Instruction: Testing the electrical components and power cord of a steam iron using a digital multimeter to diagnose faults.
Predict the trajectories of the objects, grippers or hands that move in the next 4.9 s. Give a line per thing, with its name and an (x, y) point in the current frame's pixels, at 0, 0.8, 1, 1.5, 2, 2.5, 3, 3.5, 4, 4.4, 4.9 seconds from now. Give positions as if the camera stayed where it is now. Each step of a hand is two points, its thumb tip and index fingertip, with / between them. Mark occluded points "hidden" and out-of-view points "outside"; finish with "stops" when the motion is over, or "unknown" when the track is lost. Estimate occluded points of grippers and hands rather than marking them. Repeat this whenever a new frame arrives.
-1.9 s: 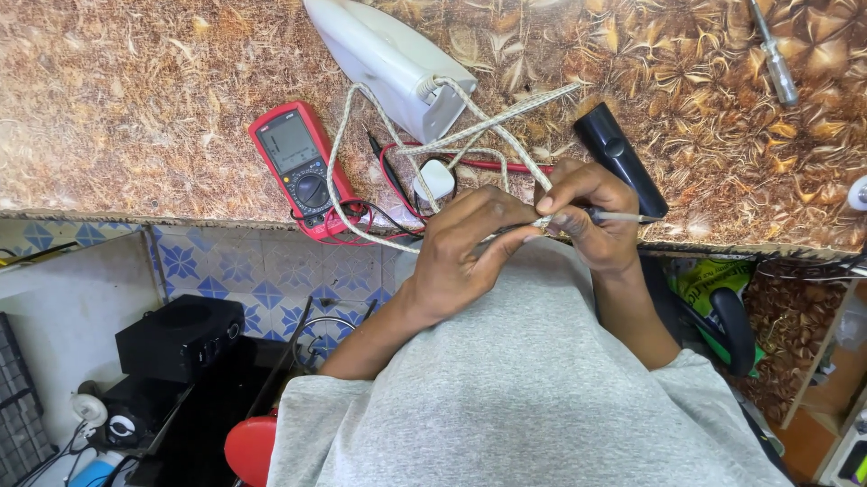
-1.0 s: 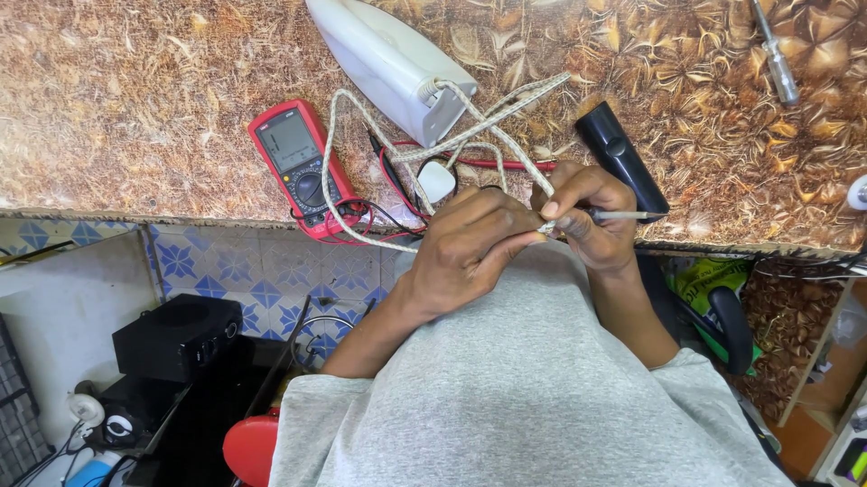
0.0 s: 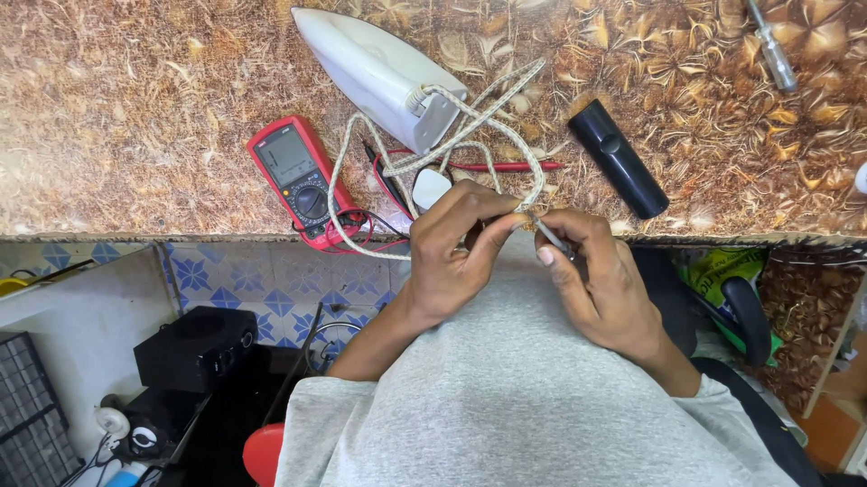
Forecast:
slim clear-handled screwdriver: (561, 246) (556, 264) (552, 259) (549, 255) (545, 252) (573, 276) (553, 276) (555, 278) (555, 273) (553, 268) (550, 261)
left hand: (523, 216)/(524, 201) (515, 212)/(527, 208) (515, 212)/(528, 212) (515, 217)/(528, 213) (512, 215)/(527, 207) (507, 210)/(517, 197) (518, 213)/(528, 200) (525, 219)/(534, 202) (522, 217)/(533, 202) (521, 205)/(536, 186) (522, 202)/(540, 182)
right hand: (548, 250)/(541, 217) (548, 252)/(531, 225) (544, 253)/(531, 221) (556, 246)/(530, 227) (549, 237)/(529, 226) (572, 255)/(556, 238) (550, 247)/(521, 243) (555, 250)/(527, 249) (553, 245)/(527, 242) (547, 240)/(528, 228) (542, 234)/(543, 216)

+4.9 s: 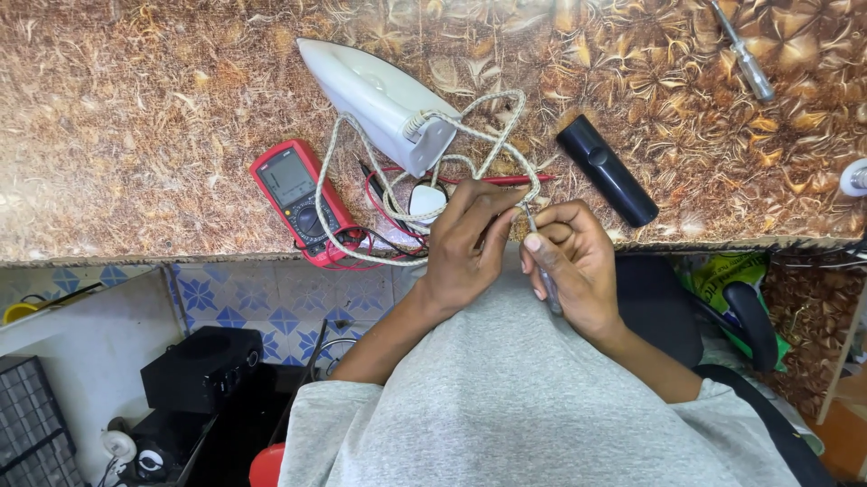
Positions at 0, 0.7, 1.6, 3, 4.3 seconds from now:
slim clear-handled screwdriver: (543, 264) (546, 265) (667, 207) (570, 228) (563, 227)
left hand: (512, 208)/(528, 187) (512, 211)/(522, 192) (492, 224)/(505, 209) (503, 223)/(515, 216) (515, 216)/(518, 202)
right hand: (534, 238)/(535, 221) (536, 231)/(531, 217) (688, 193)/(695, 168) (533, 223)/(525, 218) (536, 209)/(529, 207)

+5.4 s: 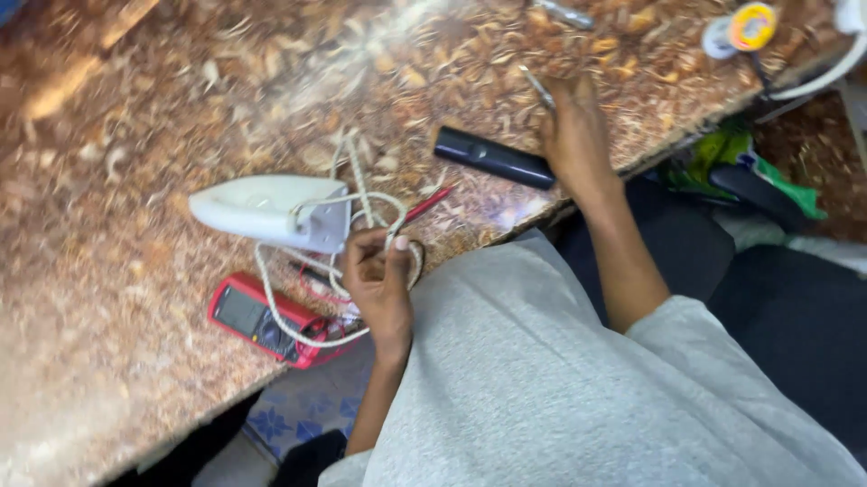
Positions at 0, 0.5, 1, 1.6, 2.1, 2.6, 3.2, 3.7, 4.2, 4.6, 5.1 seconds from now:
white braided power cord: (396, 206) (392, 195) (407, 189) (401, 197) (397, 211) (383, 220) (375, 225) stops
small razor blade: hidden hidden hidden hidden (471, 230) (413, 245) (410, 247) (409, 244) (411, 244) (412, 244) (431, 242)
left hand: (395, 239)/(387, 237) (396, 226)/(383, 236) (409, 221)/(400, 229) (405, 235)/(397, 223) (408, 257)/(398, 232) (402, 266)/(389, 241) (392, 268)/(377, 252) stops
right hand: (550, 116)/(541, 77) (824, 120)/(845, 112) unknown

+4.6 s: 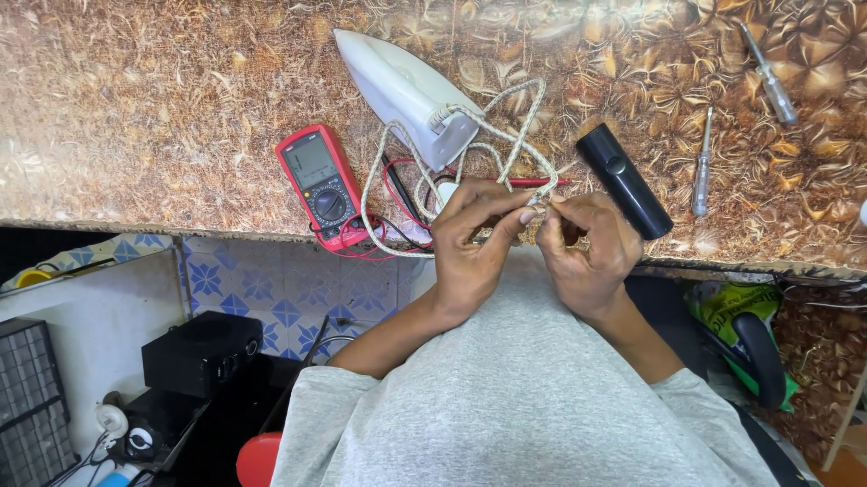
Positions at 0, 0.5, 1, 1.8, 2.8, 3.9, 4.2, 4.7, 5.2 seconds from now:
small razor blade: (546, 202) (558, 212) (551, 209) (547, 209) (545, 220) (545, 211) (542, 206) (532, 219) (554, 217)
right hand: (552, 200)/(552, 201) (566, 215)/(568, 213) (558, 213)/(559, 211) (555, 210)/(552, 212) (552, 221)/(555, 221) (550, 209)/(549, 209) (544, 206)/(545, 208) (539, 224)/(538, 218) (558, 224)/(559, 215)

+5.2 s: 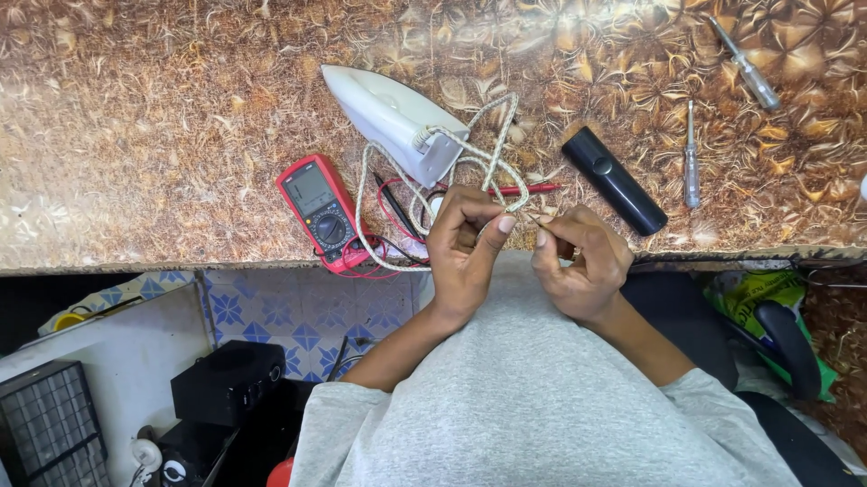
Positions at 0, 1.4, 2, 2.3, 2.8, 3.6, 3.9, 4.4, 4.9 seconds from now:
small razor blade: (535, 223) (526, 225) (587, 213) (605, 200) (571, 226) (558, 243) (555, 242) (551, 239) (550, 237)
left hand: (507, 215)/(504, 207) (504, 218)/(509, 206) (496, 224)/(532, 233) (506, 244)/(541, 239) (527, 247)/(543, 233) (526, 244)/(528, 237) stops
right hand: (539, 229)/(540, 221) (526, 225)/(526, 221) (590, 220)/(588, 216) (605, 212)/(608, 205) (575, 232)/(583, 226) (565, 246)/(573, 240) (564, 245)/(568, 243) (555, 242)/(559, 243) (557, 238)/(558, 241)

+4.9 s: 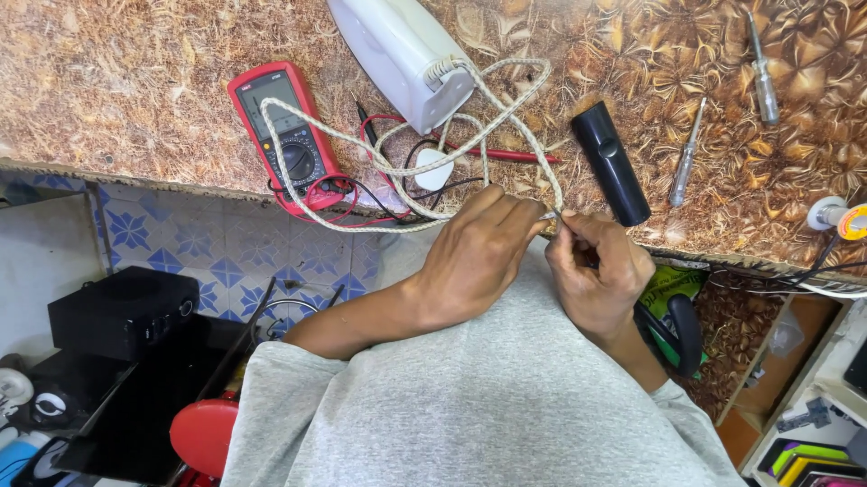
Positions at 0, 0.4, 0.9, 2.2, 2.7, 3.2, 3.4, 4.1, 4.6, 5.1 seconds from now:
white braided power cord: (539, 154) (540, 153) (540, 152) (544, 146) (557, 136) (569, 127) (566, 122) (543, 162) (564, 184) (596, 219)
small razor blade: (559, 216) (559, 214) (559, 213) (569, 164) (560, 167) (584, 177) (579, 165) (565, 112) (593, 87) (621, 97)
white steam iron: (402, 57) (402, 57) (402, 57) (402, 57) (402, 57) (402, 57) (402, 57) (421, 64) (448, 70) (450, 74)
left hand: (536, 222)/(543, 216) (539, 221)/(542, 213) (541, 223)/(543, 213) (557, 223)/(561, 207) (534, 208)/(529, 202) (531, 192)/(545, 202) (544, 190)/(550, 199) (491, 173)/(536, 150) (537, 195)/(564, 173) (576, 235)/(595, 212)
right hand: (566, 219)/(567, 223) (569, 217)/(569, 216) (566, 216)/(568, 217) (587, 167)/(585, 161) (577, 173)/(574, 166) (593, 183)/(587, 175) (598, 167)/(585, 162) (582, 120)/(577, 108) (608, 97)/(609, 94) (623, 112)/(619, 101)

